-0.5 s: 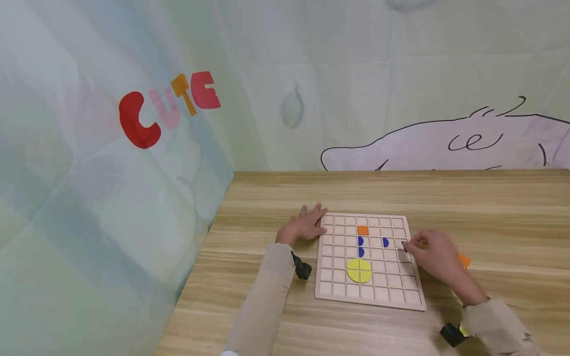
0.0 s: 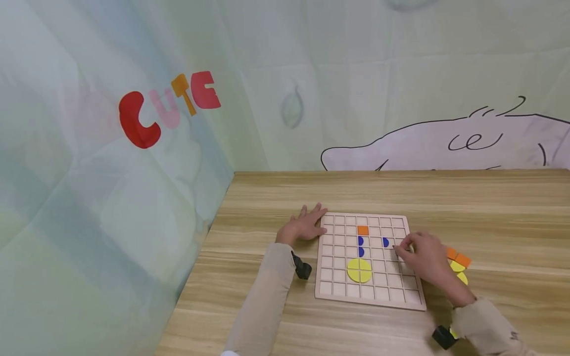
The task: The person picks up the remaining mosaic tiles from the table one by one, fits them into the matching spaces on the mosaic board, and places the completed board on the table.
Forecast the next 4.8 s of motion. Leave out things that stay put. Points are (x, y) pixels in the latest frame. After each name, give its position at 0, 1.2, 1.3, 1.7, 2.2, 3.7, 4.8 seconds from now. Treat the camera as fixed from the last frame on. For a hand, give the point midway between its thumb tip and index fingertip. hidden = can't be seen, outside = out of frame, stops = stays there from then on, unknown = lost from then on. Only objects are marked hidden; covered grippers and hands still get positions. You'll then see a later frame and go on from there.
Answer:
yellow quarter-circle tile: hidden hidden hidden hidden hidden (421, 243) (380, 265)
right hand: (386, 248) (378, 251) (377, 251) (377, 252) (393, 243) (408, 245) (369, 265)

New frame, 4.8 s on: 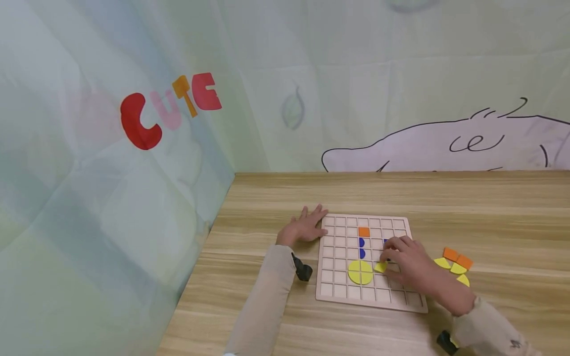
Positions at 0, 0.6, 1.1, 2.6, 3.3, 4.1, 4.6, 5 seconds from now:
yellow quarter-circle tile: (443, 263) (443, 263) (443, 263) (441, 262) (440, 262) (431, 257) (416, 255) (404, 260)
right hand: (371, 266) (369, 267) (371, 264) (428, 262) (429, 262) (419, 256) (405, 257) (394, 260)

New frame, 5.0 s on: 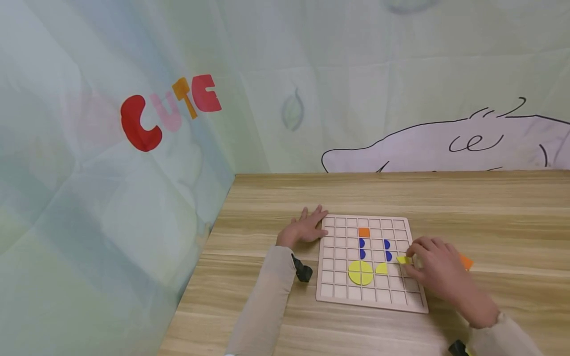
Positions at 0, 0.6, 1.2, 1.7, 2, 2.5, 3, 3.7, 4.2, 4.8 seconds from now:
yellow quarter-circle tile: (404, 260) (389, 267) (381, 277) stops
right hand: (394, 261) (381, 269) (371, 278) (372, 279) (371, 280) (371, 280) (379, 275) (430, 270) (451, 279) (447, 281)

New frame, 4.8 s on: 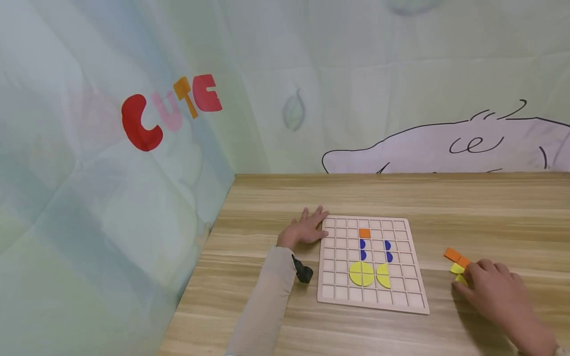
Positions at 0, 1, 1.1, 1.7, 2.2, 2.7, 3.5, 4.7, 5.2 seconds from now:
yellow quarter-circle tile: (460, 279) (424, 263) (420, 263) (403, 264) (394, 268) stops
right hand: (448, 282) (412, 267) (408, 267) (391, 267) (382, 270) (384, 268) (402, 261) (445, 272) (444, 269)

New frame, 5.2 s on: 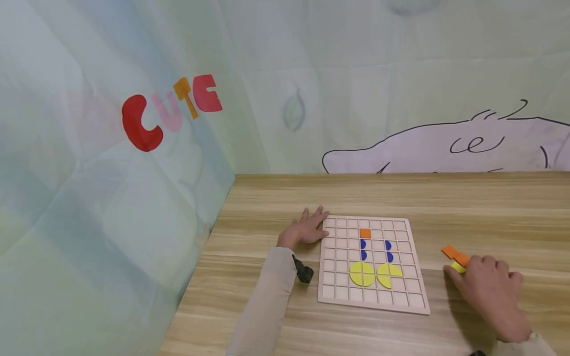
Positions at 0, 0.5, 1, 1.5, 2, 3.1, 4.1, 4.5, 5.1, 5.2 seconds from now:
yellow quarter-circle tile: (458, 267) (456, 267) (443, 263) (420, 267) (405, 276) (396, 282) stops
right hand: (445, 269) (445, 270) (429, 263) (407, 269) (393, 278) (388, 281) (390, 284) (408, 267) (446, 261) (446, 261)

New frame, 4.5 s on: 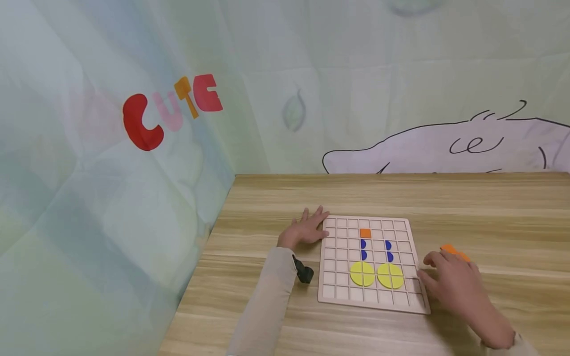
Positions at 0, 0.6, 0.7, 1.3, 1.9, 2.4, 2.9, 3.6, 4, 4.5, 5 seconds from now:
orange square tile: (463, 257) (461, 259) (461, 259) (460, 258) (458, 251) (422, 234) (390, 233) (376, 234) stops
right hand: (408, 267) (446, 261) (446, 261) (449, 261) (447, 253) (412, 237) (380, 235) (367, 234) (367, 235) (366, 235) (369, 231)

